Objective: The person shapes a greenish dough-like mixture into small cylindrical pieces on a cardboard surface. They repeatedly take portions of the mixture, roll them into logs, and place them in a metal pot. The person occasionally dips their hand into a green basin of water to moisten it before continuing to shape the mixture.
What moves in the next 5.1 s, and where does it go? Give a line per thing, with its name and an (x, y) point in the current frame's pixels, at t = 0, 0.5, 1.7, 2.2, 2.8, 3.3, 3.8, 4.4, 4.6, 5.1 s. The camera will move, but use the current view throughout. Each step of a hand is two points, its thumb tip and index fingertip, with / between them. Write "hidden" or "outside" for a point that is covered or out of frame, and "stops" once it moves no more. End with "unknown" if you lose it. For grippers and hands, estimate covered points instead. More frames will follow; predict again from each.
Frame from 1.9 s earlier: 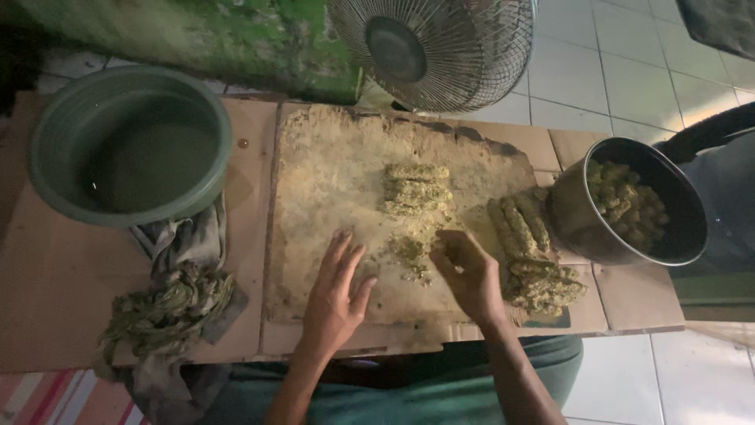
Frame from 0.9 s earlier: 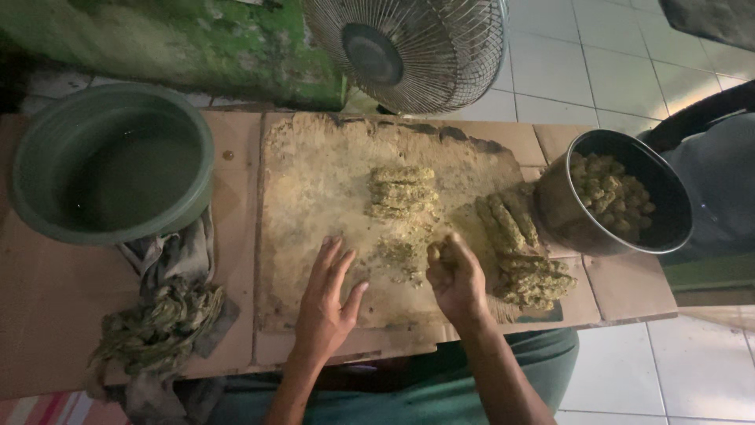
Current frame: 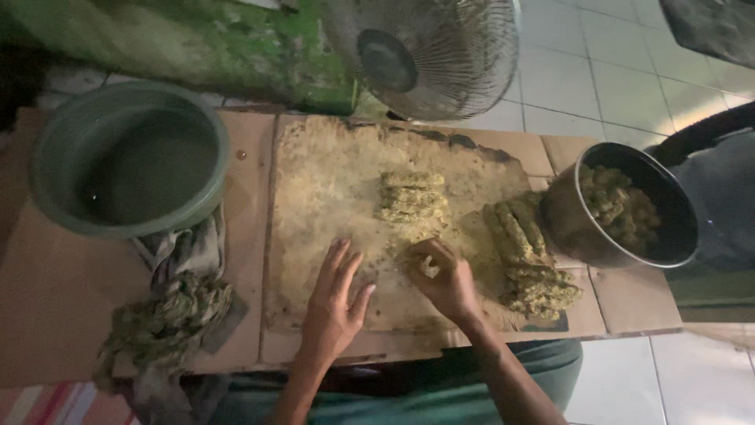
lump of greenish dough mixture: (428, 266) (423, 264) (447, 257) (464, 269) (424, 268) (447, 259) (448, 259) (453, 253) (451, 257) (458, 245)
right hand: (411, 264)/(410, 250) (416, 269)/(418, 257) (454, 244)/(448, 251) (483, 238)/(475, 265) (414, 271)/(413, 255) (433, 264)/(432, 248) (436, 255)/(431, 245) (443, 249)/(438, 233) (437, 254)/(432, 243) (450, 250)/(443, 243)

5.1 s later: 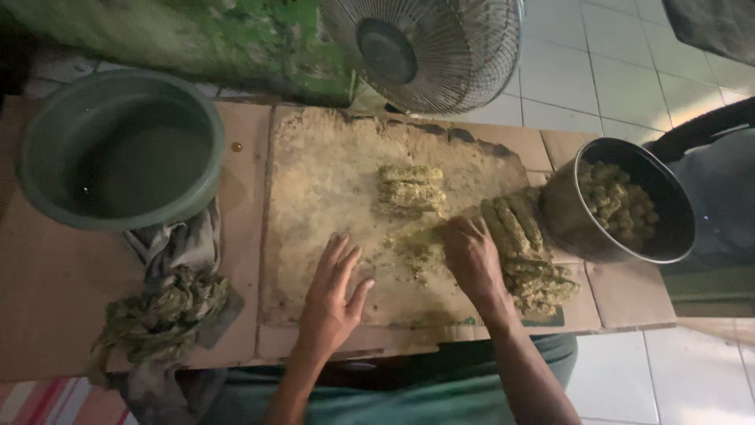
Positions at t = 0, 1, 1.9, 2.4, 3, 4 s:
lump of greenish dough mixture: (457, 240) (447, 249) (421, 273) (400, 254) (421, 249) (440, 257)
right hand: (448, 245)/(441, 237) (437, 252)/(439, 233) (420, 283)/(407, 270) (393, 256)/(386, 247) (429, 235)/(412, 237) (459, 229)/(451, 253)

